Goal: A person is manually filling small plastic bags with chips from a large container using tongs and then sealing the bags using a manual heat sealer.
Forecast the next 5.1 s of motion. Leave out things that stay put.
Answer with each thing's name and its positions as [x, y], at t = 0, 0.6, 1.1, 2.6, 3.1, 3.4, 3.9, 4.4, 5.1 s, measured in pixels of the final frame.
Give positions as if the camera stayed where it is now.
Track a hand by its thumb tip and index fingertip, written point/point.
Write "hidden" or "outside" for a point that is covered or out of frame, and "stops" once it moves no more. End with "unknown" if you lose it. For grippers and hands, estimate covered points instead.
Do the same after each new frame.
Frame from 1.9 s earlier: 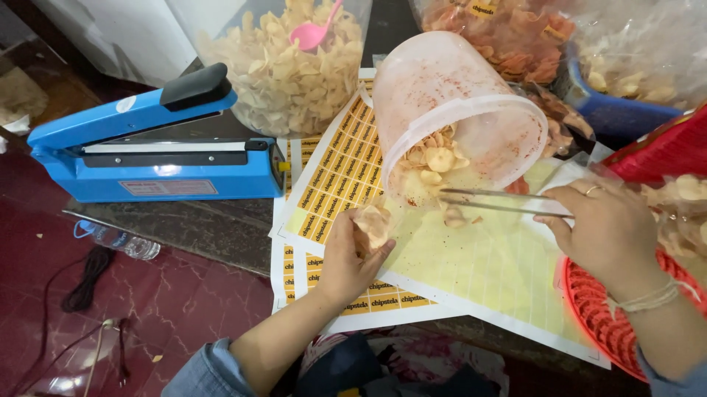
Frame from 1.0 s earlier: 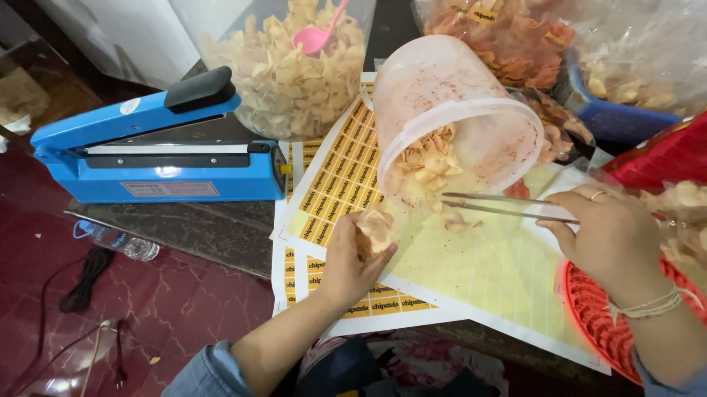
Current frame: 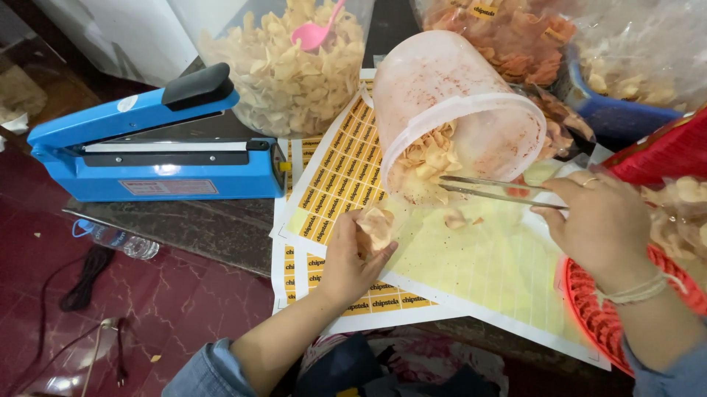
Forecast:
metal tongs: [521, 194] [511, 187] [502, 190] [472, 181] [451, 185] [456, 194] stops
small clear bag filled with chips: [374, 229] [374, 230] [373, 230] [364, 218] [369, 233] [369, 240] [315, 238] [279, 245] [264, 246]
left hand: [392, 245]/[371, 223] [392, 247]/[371, 225] [392, 248]/[370, 223] [387, 237]/[364, 215] [386, 256]/[362, 225] [370, 262]/[361, 238] [307, 252]/[296, 240] [254, 228]/[262, 231] [226, 226]/[226, 224]
right hand: [539, 208]/[544, 185] [527, 198]/[533, 181] [519, 204]/[519, 188] [478, 213]/[512, 177] [439, 230]/[469, 184] [389, 251]/[396, 238] [327, 238]/[330, 224] [295, 214]/[296, 212] [260, 202]/[265, 206]

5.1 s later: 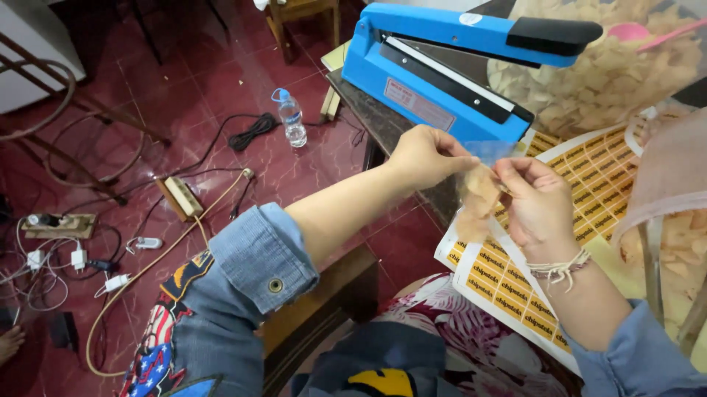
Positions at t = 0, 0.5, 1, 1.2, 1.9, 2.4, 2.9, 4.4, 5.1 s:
small clear bag filled with chips: [479, 196] [455, 178] [474, 147] [479, 131] [472, 115] [471, 118] [467, 122] [456, 131] [458, 131]
blue heat sealer: [440, 82] [440, 82] [440, 82] [440, 82] [450, 58] [438, 66] [439, 64] [446, 61] [452, 61]
left hand: [473, 161]/[470, 159] [457, 133]/[438, 126] [491, 137]/[474, 132] [491, 122]/[466, 111] [475, 99]/[460, 119] [475, 98]/[472, 118] [472, 103]/[464, 117] [450, 114]/[446, 128] [450, 115]/[449, 128]
right hand: [500, 159]/[501, 165] [476, 143]/[479, 145] [509, 115]/[512, 118] [515, 103]/[525, 102] [563, 40]/outside [532, 99]/[539, 42] [534, 113]/[536, 53] [526, 95]/[540, 60] [529, 98]/[543, 60]

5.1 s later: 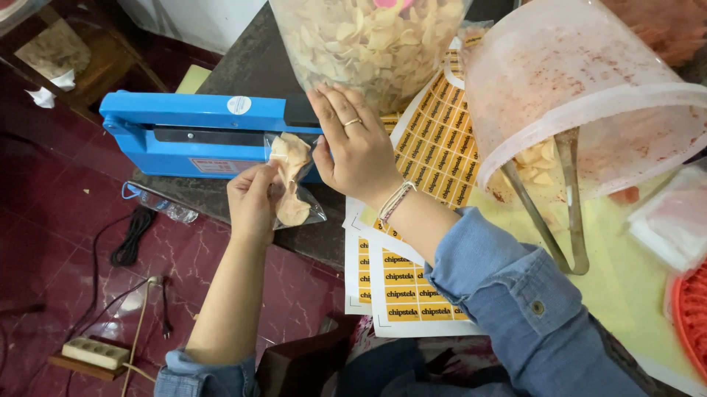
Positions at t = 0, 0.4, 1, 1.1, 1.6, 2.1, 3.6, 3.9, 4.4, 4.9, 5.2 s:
small clear bag filled with chips: [292, 178] [290, 178] [289, 178] [289, 179] [288, 180] [287, 181] [283, 183] [282, 182] [303, 201] [567, 318] outside
blue heat sealer: [215, 137] [216, 137] [218, 137] [219, 138] [221, 137] [223, 136] [248, 131] stops
left hand: [273, 166]/[280, 180] [285, 168]/[284, 181] [298, 173]/[291, 178] [299, 173]/[291, 177] [300, 174]/[293, 177] [299, 173]/[292, 178] [300, 177]/[291, 181] [300, 177]/[291, 183] [330, 209]/[313, 199] [494, 342]/[492, 288] [606, 363]/[592, 339]
right hand: [321, 131]/[305, 91] [321, 132]/[303, 92] [322, 133]/[301, 91] [322, 133]/[301, 92] [326, 134]/[298, 92] [330, 136]/[298, 92] [314, 109]/[317, 110] [318, 113]/[321, 116] [337, 121]/[340, 128] [581, 237]/[567, 230] outside/[704, 289]

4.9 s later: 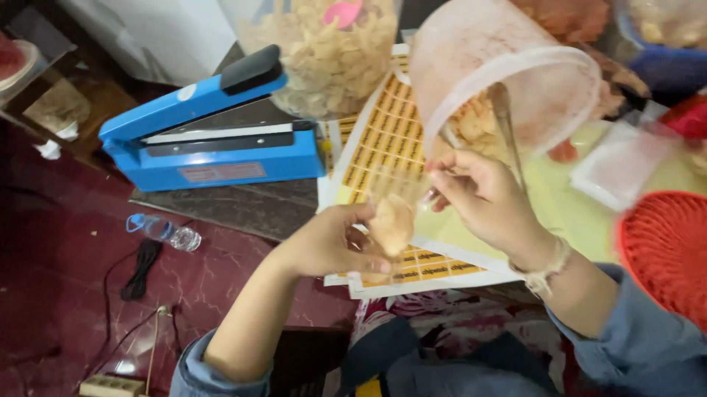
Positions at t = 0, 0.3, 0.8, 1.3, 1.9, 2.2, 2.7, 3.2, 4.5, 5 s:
small clear bag filled with chips: [394, 216] [520, 266] [616, 258] outside outside outside outside outside hidden hidden
small clear plastic bag: hidden hidden hidden hidden hidden hidden [642, 152] [629, 154] [665, 180] [601, 226]
left hand: [388, 269]/[389, 231] [486, 276]/[479, 262] [571, 265]/[557, 269] [618, 256]/[612, 222] [639, 245]/[659, 246] [636, 269]/[651, 270] [582, 274]/[597, 275] [531, 195]/[542, 203] [563, 190]/[566, 194] [539, 228]/[545, 218]
right hand: [433, 173]/[429, 171] [556, 221]/[542, 203] [574, 304]/[575, 264] outside outside [650, 292]/[623, 246] [603, 271]/[585, 232] [636, 284]/[651, 245] [602, 278]/[619, 245] [557, 237]/[552, 234]

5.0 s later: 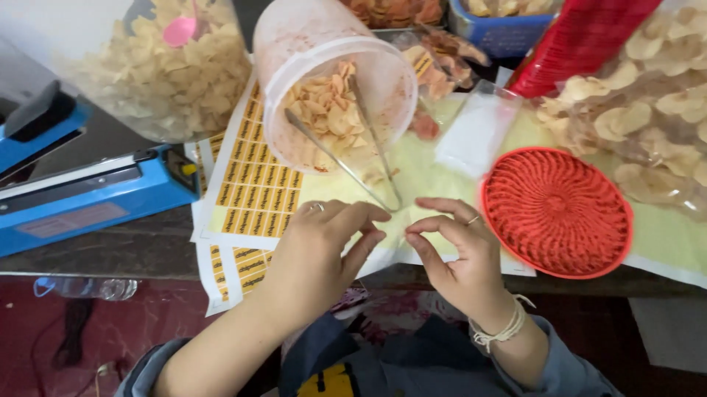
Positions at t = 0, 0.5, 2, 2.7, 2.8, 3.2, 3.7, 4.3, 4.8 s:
metal tongs: [356, 152] [356, 152] [356, 152] [356, 152] [356, 152] [351, 149] [357, 143] [411, 140] [401, 139]
small clear plastic bag: [392, 234] [299, 234] [277, 237] [276, 239] [274, 236] [273, 238] [273, 240] [269, 241] [267, 245]
left hand: [381, 232]/[386, 220] [306, 231]/[305, 209] [311, 250]/[313, 235] [303, 235]/[303, 235] [299, 231]/[300, 232] [299, 232]/[298, 233] [300, 233]/[297, 232] [296, 236]/[292, 236] [295, 238]/[292, 238]
right hand: [412, 234]/[410, 231] [342, 229]/[343, 210] [325, 243]/[315, 244] [327, 256]/[311, 251] [341, 257]/[321, 252] [353, 189]/[366, 137] [353, 180]/[374, 129] [447, 158]/[418, 132] [394, 134]/[388, 133]

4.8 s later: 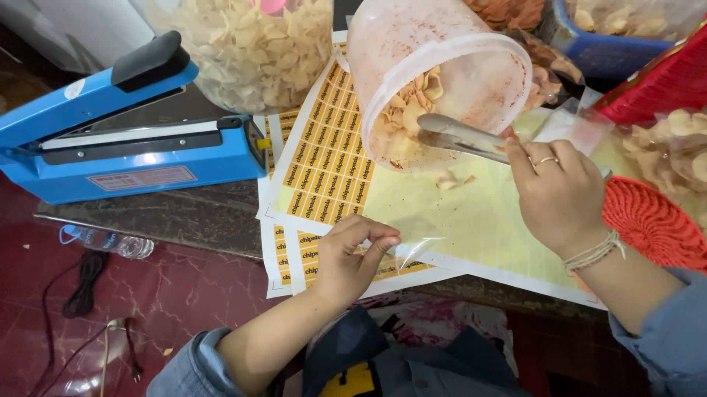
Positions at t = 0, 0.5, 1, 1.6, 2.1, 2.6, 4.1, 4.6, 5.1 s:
metal tongs: [503, 149] [517, 132] [514, 145] [541, 147] [580, 214] [576, 234] [518, 236] [509, 234] [482, 245]
small clear plastic bag: [411, 247] [409, 244] [409, 241] [400, 229] [396, 226] [404, 230] [410, 246] [409, 248] [401, 252]
pale curled chip: hidden hidden [433, 118] [433, 112] [441, 189] [441, 227] hidden hidden hidden
left hand: [397, 238]/[396, 237] [395, 236]/[393, 236] [394, 236]/[391, 237] [383, 226]/[381, 223] [380, 222]/[379, 218] [390, 231]/[391, 228] [403, 243]/[402, 246] [402, 266]/[410, 215] [407, 265]/[400, 238]
right hand: [518, 145]/[511, 142] [551, 136]/[533, 127] [563, 172]/[538, 134] [577, 169]/[565, 140] [636, 244]/[625, 208] [646, 260]/[637, 226] [567, 232]/[527, 222] [573, 235]/[531, 220] [532, 241]/[493, 231]

